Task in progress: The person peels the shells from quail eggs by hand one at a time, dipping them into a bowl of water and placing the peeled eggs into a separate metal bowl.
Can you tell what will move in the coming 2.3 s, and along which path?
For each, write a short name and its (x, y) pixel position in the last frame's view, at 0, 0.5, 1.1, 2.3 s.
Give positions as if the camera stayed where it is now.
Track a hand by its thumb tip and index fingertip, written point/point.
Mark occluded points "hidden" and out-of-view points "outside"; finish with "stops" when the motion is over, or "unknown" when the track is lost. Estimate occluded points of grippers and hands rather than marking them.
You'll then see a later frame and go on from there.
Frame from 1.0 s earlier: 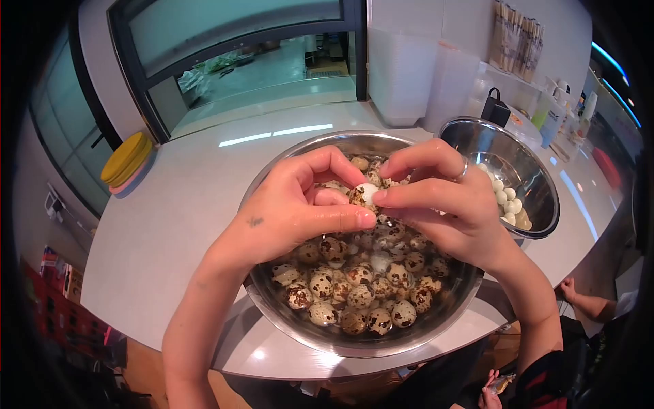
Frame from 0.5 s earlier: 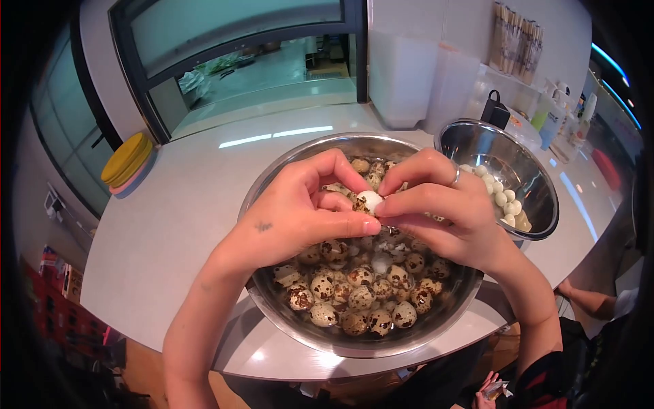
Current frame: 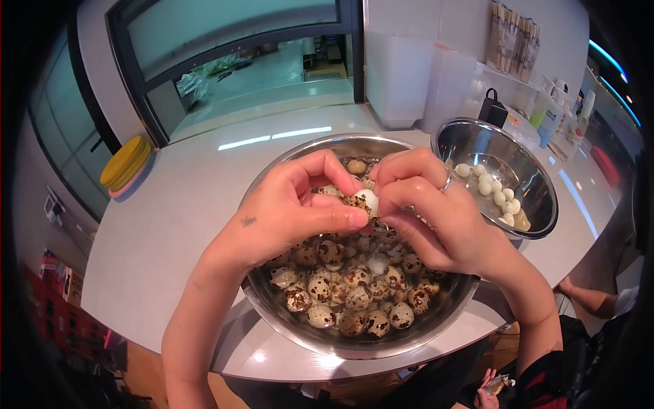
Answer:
partly peeled quail egg: (364, 203) (363, 194) (378, 218) (367, 205)
left hand: (363, 214)/(350, 186) (360, 200)/(365, 170) (378, 237)/(378, 194) (377, 221)/(376, 185)

